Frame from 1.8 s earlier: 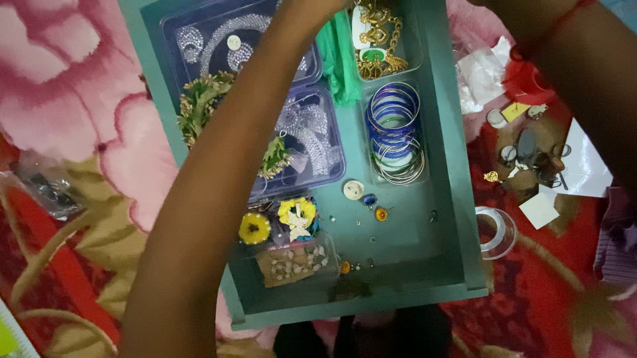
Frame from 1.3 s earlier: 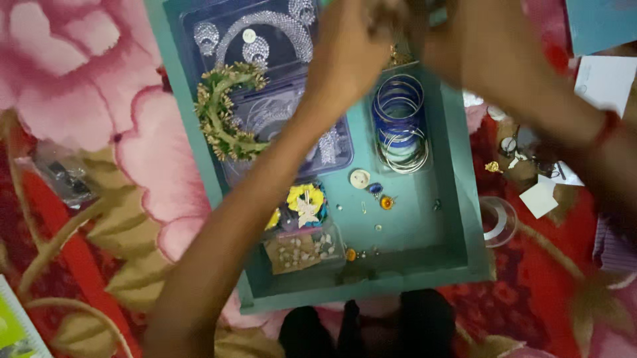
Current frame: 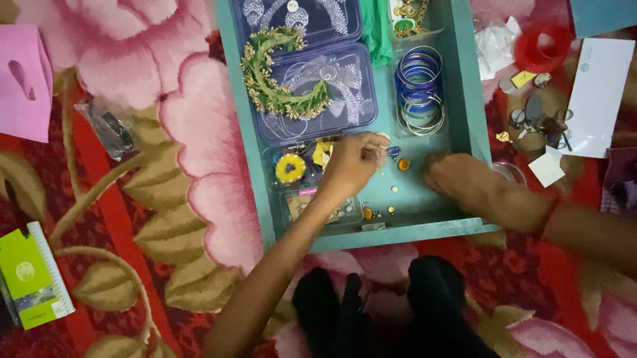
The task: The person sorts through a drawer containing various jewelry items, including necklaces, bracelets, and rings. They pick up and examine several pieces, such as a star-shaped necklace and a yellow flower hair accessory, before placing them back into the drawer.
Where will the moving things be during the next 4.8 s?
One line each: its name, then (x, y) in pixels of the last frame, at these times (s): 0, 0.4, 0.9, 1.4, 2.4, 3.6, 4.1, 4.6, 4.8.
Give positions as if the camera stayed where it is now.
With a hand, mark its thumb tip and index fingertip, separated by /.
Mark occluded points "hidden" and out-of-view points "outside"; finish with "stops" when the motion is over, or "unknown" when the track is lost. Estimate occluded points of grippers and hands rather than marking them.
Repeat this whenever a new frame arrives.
small round white earring card: (383, 138) (383, 138) hidden hidden (410, 113) (405, 119) stops
orange stone earring: (367, 213) (367, 213) (367, 213) (367, 213) (367, 213) (367, 213) (374, 200) (382, 187) hidden
left hand: (373, 154)/(387, 145) (383, 170)/(381, 172) (394, 149)/(389, 147) (411, 110)/(416, 123) (355, 163)/(357, 161) (363, 166)/(363, 169) (367, 173)/(366, 171) (366, 176)/(366, 176) (370, 173)/(370, 169)
right hand: (445, 184)/(442, 182) (439, 177)/(441, 172) (449, 184)/(442, 178) (433, 171)/(428, 158) (427, 109)/(414, 96) (394, 173)/(384, 160) (373, 217)/(378, 201) (385, 185)/(389, 178) (397, 180)/(396, 171)

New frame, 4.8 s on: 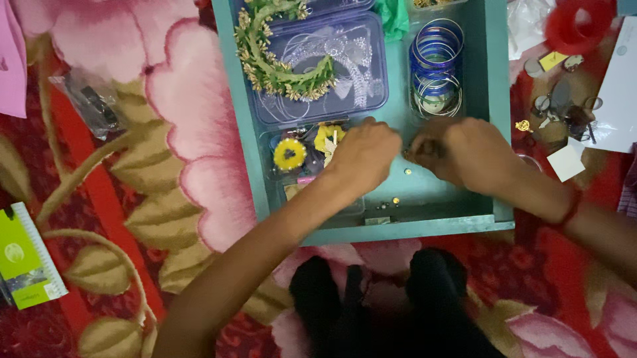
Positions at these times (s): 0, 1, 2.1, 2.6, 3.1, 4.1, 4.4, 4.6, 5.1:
bunch of small silver and pearl studs: (389, 204) hidden (374, 177) (387, 173) (382, 175) (376, 178) (375, 176) (388, 173) (372, 152)
left hand: (383, 158)/(383, 154) (377, 146)/(395, 153) (389, 167)/(396, 170) (378, 148)/(402, 161) (376, 154)/(398, 160) (375, 161)/(394, 163) (376, 159)/(395, 161) (382, 152)/(400, 154) (363, 128)/(393, 129)
right hand: (414, 168)/(413, 158) (404, 201)/(395, 194) (428, 199)/(413, 194) (418, 179)/(406, 168) (432, 190)/(424, 176) (427, 202)/(428, 199) (418, 179)/(423, 173) (413, 170)/(408, 158) (405, 169)/(406, 145)

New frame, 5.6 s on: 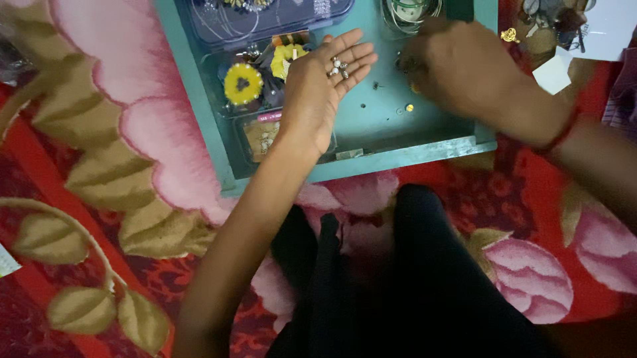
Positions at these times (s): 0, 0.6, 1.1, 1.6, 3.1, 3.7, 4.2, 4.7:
bunch of small silver and pearl studs: (338, 69) (338, 70) (366, 91) (364, 120) (378, 116) (348, 98) (346, 87) (345, 87)
left hand: (328, 37)/(360, 35) (329, 43)/(362, 38) (362, 63)/(394, 71) (363, 96)/(387, 96) (378, 95)/(399, 97) (343, 67)/(374, 81) (343, 55)/(372, 67) (342, 56)/(372, 70)
right hand: (415, 78)/(406, 60) (379, 113)/(377, 94) (450, 60)/(445, 46) (461, 64)/(463, 54) (391, 120)/(386, 102) (405, 83)/(392, 64) (398, 73)/(387, 62) (429, 56)/(415, 35)

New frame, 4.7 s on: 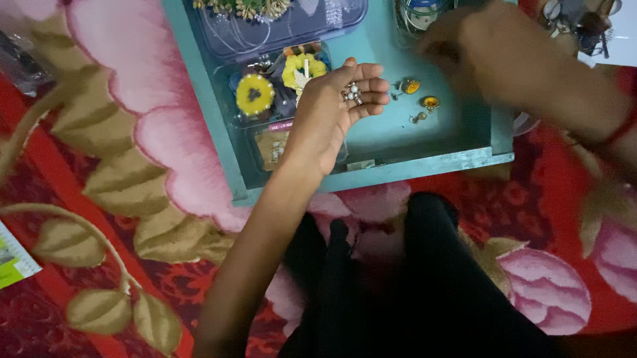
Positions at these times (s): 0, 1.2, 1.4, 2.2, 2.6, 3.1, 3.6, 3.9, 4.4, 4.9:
blue stone earring: (381, 93) (381, 93) (381, 93) (381, 93) (381, 93) (360, 126) (290, 140) (310, 150) hidden hidden
orange stone earring: (411, 87) (415, 93) (408, 105) (417, 74) (421, 60) (386, 91) (333, 120) (306, 135) (262, 153) (262, 155)
orange stone earring: (430, 102) (422, 99) (414, 112) (428, 101) (410, 65) (383, 95) hidden hidden hidden hidden
bunch of small silver and pearl studs: (351, 92) (344, 90) (341, 89) (334, 89) (327, 88) (289, 78) (223, 80) (235, 95) (234, 88) (279, 98)
left hand: (348, 62)/(379, 75) (341, 58)/(371, 69) (337, 56)/(367, 66) (329, 59)/(360, 65) (319, 57)/(347, 64) (274, 46)/(301, 53) (195, 45)/(210, 66) (210, 57)/(225, 76) (211, 53)/(222, 72) (265, 59)/(273, 90)
right hand: (438, 60)/(423, 39) (418, 114)/(403, 86) (412, 124)/(398, 92) (409, 100)/(404, 100) (387, 92)/(399, 82) (367, 125)/(367, 117) (297, 129)/(288, 127) (314, 139)/(311, 138) (272, 162)/(263, 143) (379, 85)/(374, 77)

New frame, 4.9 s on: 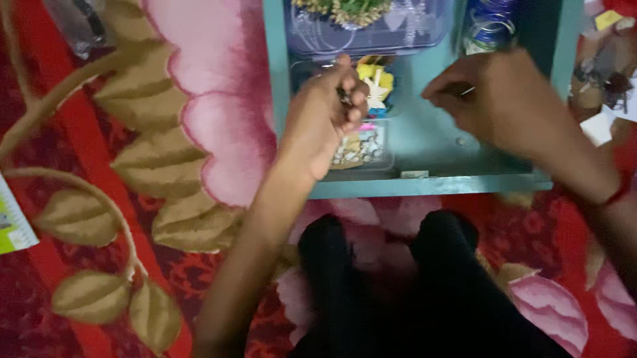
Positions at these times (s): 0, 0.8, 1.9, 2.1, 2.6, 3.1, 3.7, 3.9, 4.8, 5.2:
bunch of small silver and pearl studs: (344, 97) (396, 119) (375, 106) (345, 89) (293, 78) (436, 75) (511, 86) (506, 79) (284, 70) (362, 68)
gold pendant: (569, 82) (569, 82) (569, 82) (569, 82) (569, 82) (579, 68) (593, 49) (596, 44) hidden hidden
left hand: (339, 60)/(342, 89) (401, 83)/(399, 110) (373, 72)/(382, 92) (337, 57)/(346, 80) (279, 43)/(288, 64) (441, 35)/(457, 51) (533, 57)/(548, 71) (531, 41)/(546, 58) (269, 36)/(292, 45) (359, 29)/(377, 51)
right hand: (437, 100)/(432, 92) (458, 155)/(463, 146) (463, 144)/(454, 141) (422, 146)/(422, 142) (323, 135)/(314, 135) (509, 78)/(505, 62) (556, 87)/(560, 69) (608, 55)/(601, 39) (317, 119)/(310, 112) (406, 101)/(396, 89)

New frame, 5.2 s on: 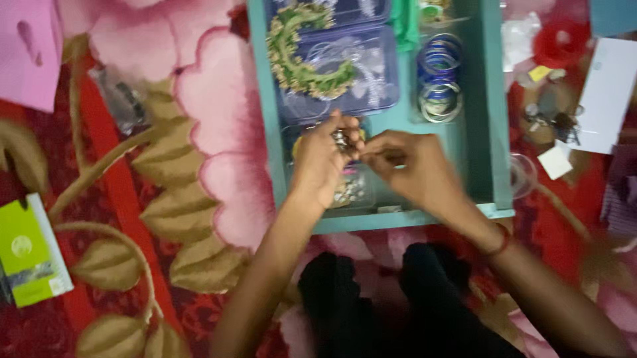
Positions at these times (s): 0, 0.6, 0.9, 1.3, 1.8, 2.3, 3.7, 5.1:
bunch of small silver and pearl studs: (341, 139) (489, 146) (497, 124) (481, 112) (435, 135) (388, 159) (436, 147) (425, 172)
key with grey fob: (546, 102) (546, 102) (546, 102) (546, 102) hidden hidden (517, 122) (432, 201)
left hand: (336, 113)/(351, 126) (507, 123)/(511, 142) (513, 101)/(520, 118) (496, 81)/(509, 101) (442, 106)/(431, 135) (401, 122)/(398, 154) (444, 123)/(458, 137) (432, 145)/(438, 166)
right hand: (374, 161)/(366, 152) (528, 171)/(540, 163) (526, 167)/(526, 159) (496, 139)/(491, 127) (458, 162)/(453, 155) (398, 186)/(395, 176) (523, 104)/(502, 116) (551, 118)/(546, 116)

